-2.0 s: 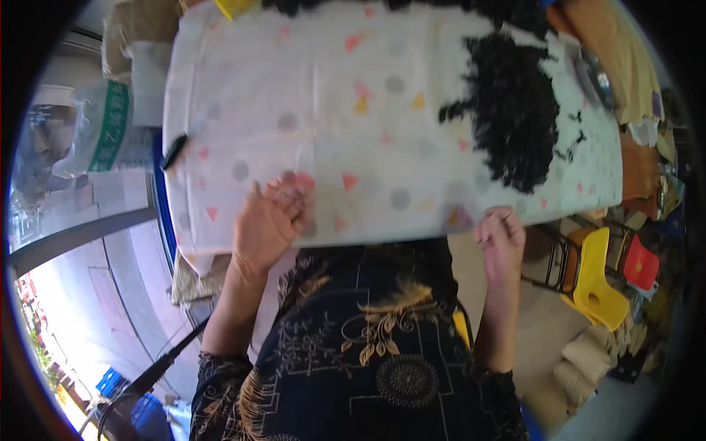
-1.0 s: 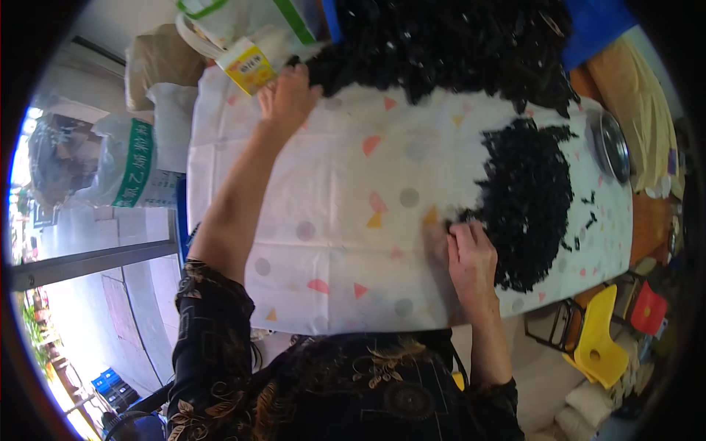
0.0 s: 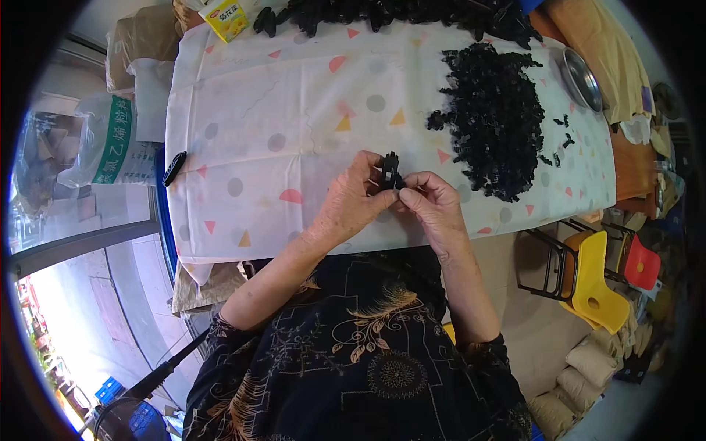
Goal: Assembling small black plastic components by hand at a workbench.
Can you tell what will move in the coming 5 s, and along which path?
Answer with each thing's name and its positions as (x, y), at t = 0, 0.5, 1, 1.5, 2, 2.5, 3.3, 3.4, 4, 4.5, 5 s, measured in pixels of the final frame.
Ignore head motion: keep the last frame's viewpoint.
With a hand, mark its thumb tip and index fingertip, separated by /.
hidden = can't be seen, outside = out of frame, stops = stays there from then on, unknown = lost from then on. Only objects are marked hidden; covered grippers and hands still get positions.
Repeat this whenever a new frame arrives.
black oval plastic clip: (389, 172) (391, 172) (390, 166) (363, 115) (363, 137) (364, 161) (381, 195) (379, 193) (372, 156) hidden hidden
black oval plastic clip: hidden hidden hidden hidden outside (396, 114) (418, 155) (415, 153) (394, 130) (383, 128) (343, 110)
small black plastic insert: hidden hidden hidden hidden (440, 125) (431, 159) (421, 165) (419, 163) hidden hidden hidden
left hand: (391, 193)/(382, 162) (390, 195)/(380, 155) (385, 193)/(382, 152) (369, 134)/(371, 105) (310, 31)/(298, 14) (382, 122)/(386, 125) (405, 163)/(405, 158) (403, 161)/(402, 156) (393, 170)/(381, 141) (387, 168)/(390, 122) (318, 164)/(330, 139)
right hand: (404, 190)/(403, 182) (399, 187)/(400, 185) (386, 182)/(387, 162) (422, 160)/(428, 138) (443, 130)/(448, 120) (436, 156)/(434, 156) (426, 168)/(424, 172) (427, 166)/(424, 168) (404, 151)/(406, 137) (386, 158)/(392, 141) (427, 138)/(439, 130)

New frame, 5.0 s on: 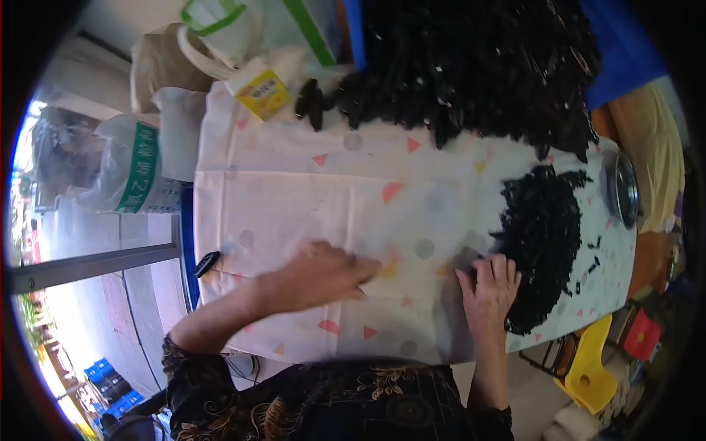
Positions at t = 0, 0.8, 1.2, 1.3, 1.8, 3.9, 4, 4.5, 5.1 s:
black oval plastic clip: (391, 273) (327, 234) stops
black oval plastic clip: (317, 111) (366, 166) (436, 278) (438, 276) (437, 267) (347, 302) stops
black oval plastic clip: (306, 99) (306, 99) (306, 99) (306, 99) (306, 99) (318, 139) (350, 186) (440, 297) (440, 291)
small black plastic insert: hidden (483, 263) (473, 272) (470, 274) (442, 272) hidden hidden hidden hidden
small black plastic insert: hidden hidden hidden hidden hidden (479, 269) (476, 275) (470, 279) (457, 289)
left hand: (356, 294)/(370, 268) (360, 176)/(365, 156) (435, 273)/(439, 252) (438, 285)/(439, 249) (434, 289)/(434, 240) (321, 132)/(317, 123) (350, 180)/(341, 172) (435, 282)/(438, 267) (432, 271)/(441, 262)
right hand: (465, 271)/(478, 267) (475, 273)/(484, 270) (480, 281)/(482, 272) (479, 284)/(479, 275) (446, 280)/(446, 280) (476, 278)/(479, 273) (466, 287)/(471, 282) (475, 285)/(478, 280) (464, 295)/(466, 290)

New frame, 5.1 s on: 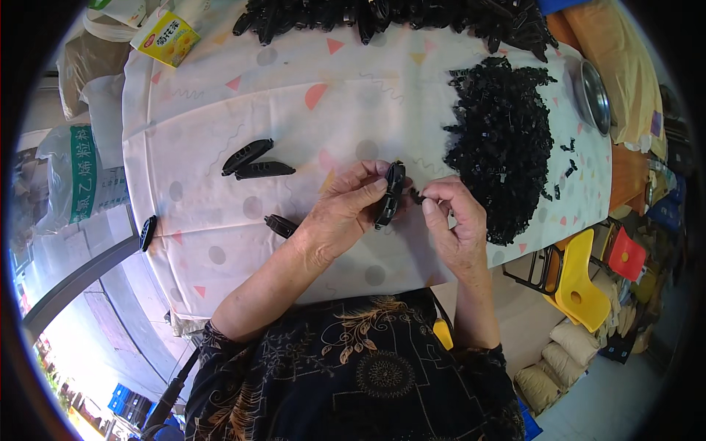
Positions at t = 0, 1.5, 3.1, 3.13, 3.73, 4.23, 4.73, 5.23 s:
yellow drink carton with straw: (165, 37) (165, 37) (165, 37) (165, 37) (165, 37) (165, 37) (168, 37) (225, 118)
black oval plastic clip: (265, 170) (265, 170) (223, 156) (224, 153) hidden hidden hidden hidden
black oval plastic clip: (247, 157) (247, 157) (236, 118) (236, 115) (262, 155) (173, 169) hidden hidden
black oval plastic clip: (390, 194) (386, 174) hidden hidden hidden hidden hidden hidden
left hand: (382, 179)/(391, 167) (391, 215)/(391, 156) (284, 141)/(270, 120) (282, 136)/(270, 115) (142, 206)/(129, 199) (182, 192)/(180, 176) (184, 61)/(156, 54) (263, 140)/(239, 65)
right hand: (426, 202)/(427, 197) (389, 194)/(390, 164) (404, 158)/(401, 155) (404, 158)/(401, 155) (316, 117)/(318, 115) (283, 115)/(284, 114) (273, 123)/(274, 119) (264, 129)/(268, 114)

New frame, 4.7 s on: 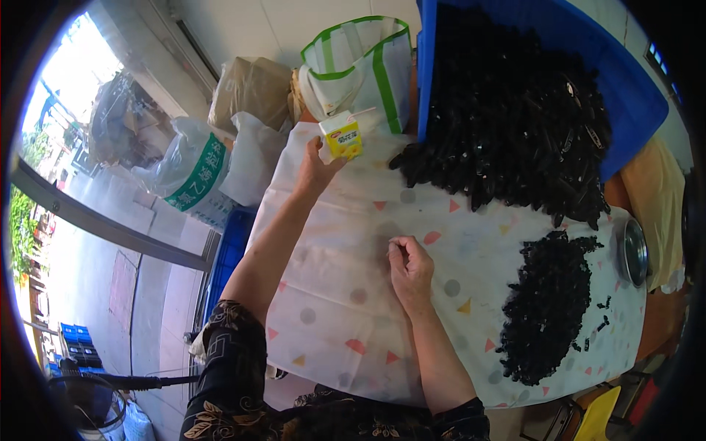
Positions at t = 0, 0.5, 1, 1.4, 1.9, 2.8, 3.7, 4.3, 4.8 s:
yellow drink carton with straw: (342, 136) (420, 233) (415, 393) (437, 369) (426, 373) (451, 388) (288, 374) outside (291, 411)
left hand: (341, 160)/(322, 139) (409, 253)/(415, 203) (386, 374)/(421, 342) (419, 368)/(441, 311) (415, 369)/(431, 319) (431, 391)/(444, 355) (295, 390)/(320, 345) outside/(280, 437) (303, 428)/(305, 396)
right hand: (395, 244)/(397, 243) (385, 246)/(391, 236) (390, 244)/(394, 241) (388, 247)/(395, 241) (388, 249)/(393, 242) (389, 244)/(391, 242) (410, 232)/(409, 229) (425, 230)/(422, 230) (427, 232)/(424, 231)

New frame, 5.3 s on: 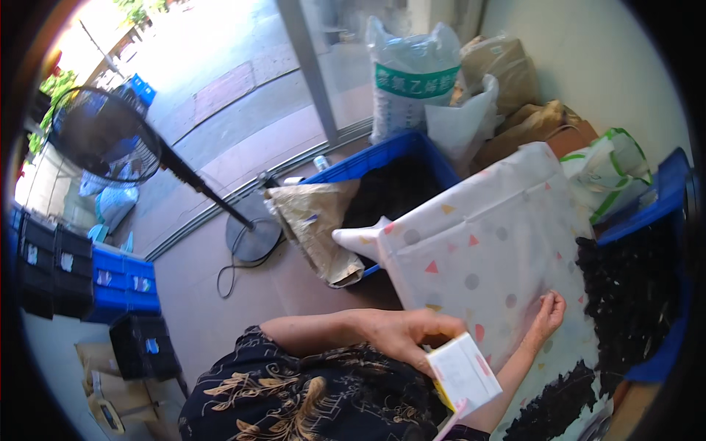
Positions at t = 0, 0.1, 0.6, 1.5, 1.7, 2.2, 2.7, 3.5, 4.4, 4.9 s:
yellow drink carton with straw: (462, 375) (458, 365) (460, 414) (534, 410) (540, 435) outside stops
handful of small black plastic inserts: outside outside outside outside outside outside (538, 438) hidden hidden hidden
bunch of black oval plastic clips: hidden hidden hidden hidden hidden hidden hidden (617, 385) (589, 334) (568, 328)
left hand: (436, 381)/(470, 359) (437, 378)/(473, 354) (474, 411)/(505, 386) (531, 409)/(531, 400) (544, 430)/(542, 424) outside (545, 432)/(546, 436) (582, 406)/(588, 402) (587, 341)/(595, 337) (567, 330)/(580, 327)
right hand: (552, 296)/(550, 294) (549, 297)/(547, 295) (539, 293)/(539, 291) (541, 276)/(542, 279) (539, 267)/(538, 266) (561, 298)/(550, 291) (531, 245)/(536, 241) (492, 239)/(501, 230) (521, 260)/(527, 249) (510, 270)/(521, 262)

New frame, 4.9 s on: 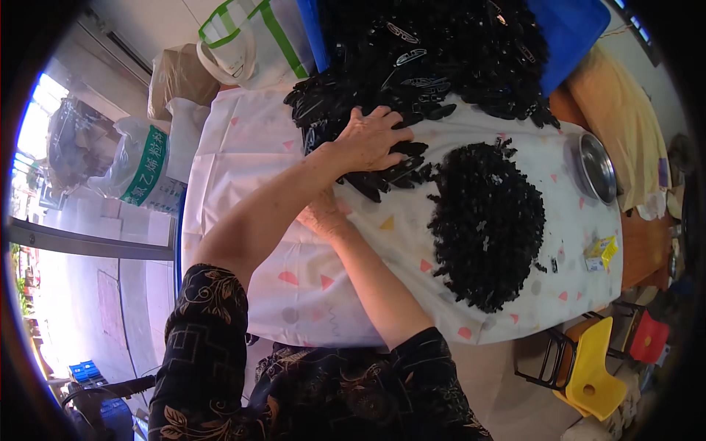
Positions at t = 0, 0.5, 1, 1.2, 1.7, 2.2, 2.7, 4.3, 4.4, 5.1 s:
black oval plastic clip: hidden hidden hidden (368, 235) (371, 257) (390, 282) (397, 282) (379, 275) (380, 278) (394, 335)
small black plastic insert: hidden hidden hidden (431, 190) (422, 268) (408, 281) (401, 296) hidden hidden hidden
bunch of black oval plastic clips: (373, 165) (339, 195) stops
left hand: (396, 158)/(406, 138) (372, 190)/(379, 168) (353, 231)/(359, 225) (352, 248)/(358, 244) (374, 259)/(375, 242) (391, 295)/(396, 267) (392, 305)/(397, 267) (375, 300)/(378, 254) (375, 300)/(378, 255) (395, 345)/(414, 321)
right hand: (286, 200)/(285, 183) (360, 241)/(357, 233) (435, 198)/(439, 192) (430, 200)/(433, 192) (426, 266)/(429, 249) (415, 287)/(413, 282) (412, 300)/(411, 294) (385, 282)/(392, 274) (381, 288)/(387, 269) (402, 343)/(402, 326)

